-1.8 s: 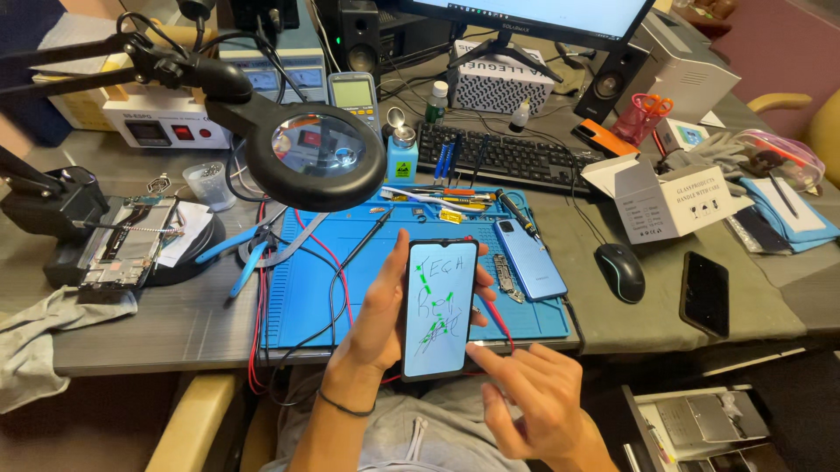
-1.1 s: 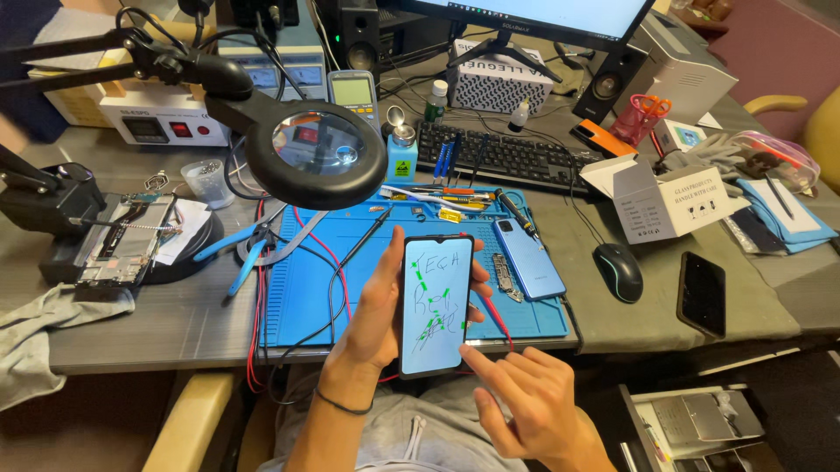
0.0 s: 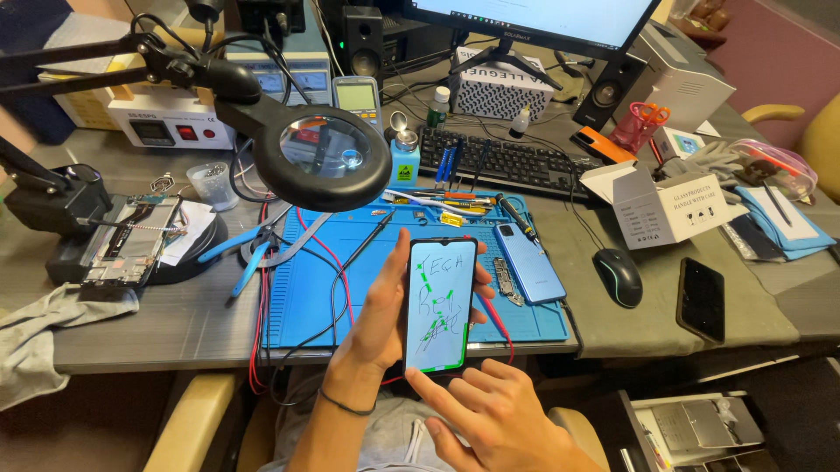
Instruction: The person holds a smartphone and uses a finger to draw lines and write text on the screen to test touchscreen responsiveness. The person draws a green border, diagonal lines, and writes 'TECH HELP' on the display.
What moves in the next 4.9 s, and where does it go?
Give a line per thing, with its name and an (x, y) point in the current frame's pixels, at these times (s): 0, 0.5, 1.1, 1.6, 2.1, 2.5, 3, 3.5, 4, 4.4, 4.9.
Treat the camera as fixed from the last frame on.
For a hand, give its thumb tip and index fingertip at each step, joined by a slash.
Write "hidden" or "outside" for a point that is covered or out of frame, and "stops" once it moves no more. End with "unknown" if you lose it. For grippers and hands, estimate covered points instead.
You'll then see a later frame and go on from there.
right hand: (429, 424)/(413, 379) (481, 347)/(460, 300) (485, 317)/(463, 267) (451, 320)/(427, 269) (436, 369)/(412, 315) (434, 414)/(406, 365) (436, 415)/(407, 366) (451, 327)/(418, 276) (443, 344)/(412, 297) (452, 311)/(413, 261) (461, 314)/(417, 260)

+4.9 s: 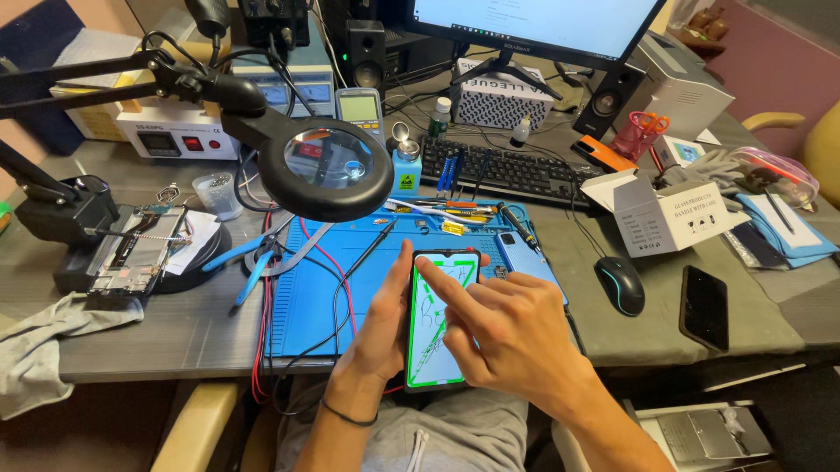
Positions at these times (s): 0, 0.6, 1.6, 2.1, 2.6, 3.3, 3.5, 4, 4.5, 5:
right hand: (463, 322)/(420, 269) (465, 323)/(433, 274) (480, 388)/(443, 335) (459, 336)/(421, 288) (475, 381)/(436, 332) (512, 325)/(473, 267) (482, 368)/(445, 316) (456, 417)/(420, 368) (448, 430)/(411, 389) (479, 385)/(440, 334)

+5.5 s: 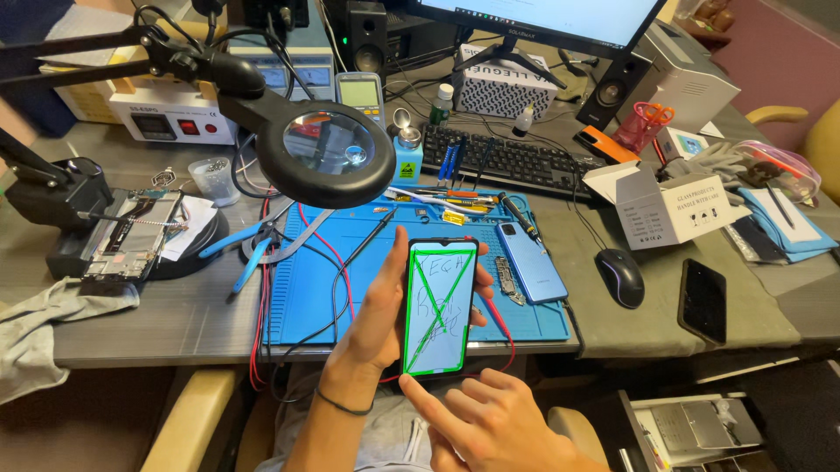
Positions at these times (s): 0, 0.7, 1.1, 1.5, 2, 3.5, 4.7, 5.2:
right hand: (446, 421)/(407, 383) (454, 423)/(416, 380) (485, 422)/(453, 382) (478, 419)/(446, 381) (491, 417)/(465, 377) (484, 380)/(447, 328) (490, 377)/(450, 324) (505, 382)/(470, 342)

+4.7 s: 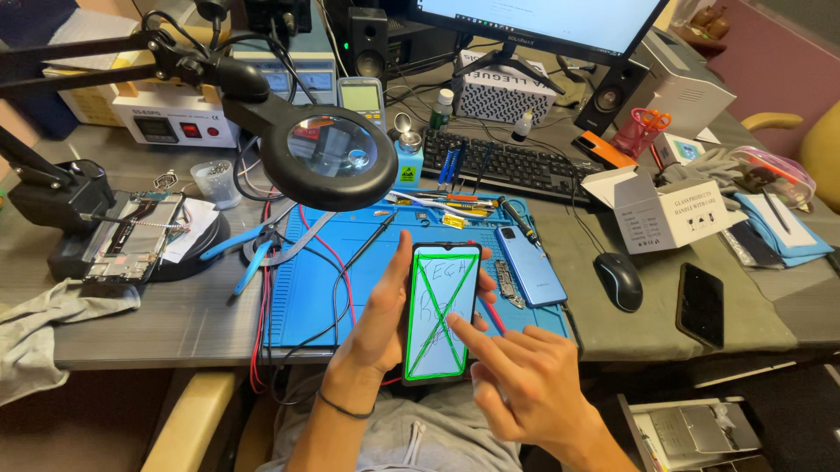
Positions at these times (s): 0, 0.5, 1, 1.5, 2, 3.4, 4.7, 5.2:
left hand: (407, 239)/(493, 264) (409, 239)/(494, 263) (407, 240)/(492, 261) (406, 240)/(489, 265) (410, 240)/(497, 260) (418, 246)/(499, 267) stops
right hand: (491, 380)/(451, 327) (506, 384)/(471, 345) (509, 348)/(476, 304) (514, 322)/(480, 263) (515, 326)/(481, 278) (500, 319)/(477, 270) (456, 324)/(454, 276) (461, 317)/(462, 273)

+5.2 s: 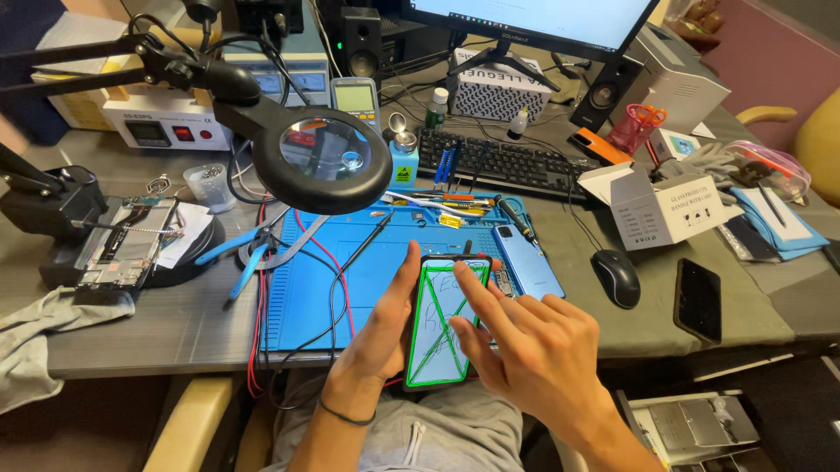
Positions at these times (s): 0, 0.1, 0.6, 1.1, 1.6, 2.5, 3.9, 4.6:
black smartphone with lit screen: (446, 323) (448, 324) (448, 324) (444, 320) (442, 320) (432, 312) (435, 310) (439, 314)
left hand: (417, 252)/(498, 270) (418, 254)/(497, 276) (419, 255)/(499, 271) (411, 248)/(495, 273) (410, 246)/(493, 272) (396, 241)/(480, 262) (396, 238)/(482, 255) (404, 244)/(483, 249)
right hand: (459, 319)/(459, 276) (440, 326)/(441, 275) (434, 327)/(445, 277) (415, 383)/(413, 332) (424, 382)/(426, 328) (431, 387)/(431, 334) (444, 433)/(445, 370) (471, 326)/(474, 268)

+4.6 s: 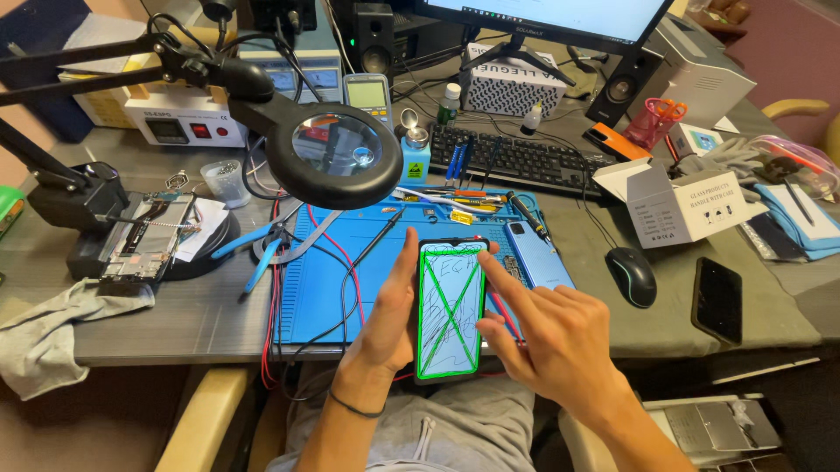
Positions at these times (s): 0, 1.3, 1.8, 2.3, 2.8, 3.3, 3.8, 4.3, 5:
left hand: (415, 240)/(494, 245) (401, 234)/(489, 252) (397, 232)/(487, 251) (404, 236)/(489, 251) (402, 234)/(490, 254) (404, 233)/(490, 251) (404, 234)/(491, 252) (403, 234)/(489, 252) (396, 231)/(486, 252)
right hand: (482, 323)/(486, 265) (476, 410)/(468, 338) (481, 418)/(474, 342) (478, 335)/(474, 258) (479, 430)/(462, 341) (491, 460)/(472, 372) outside/(413, 379) (475, 404)/(455, 323) (475, 419)/(458, 335)

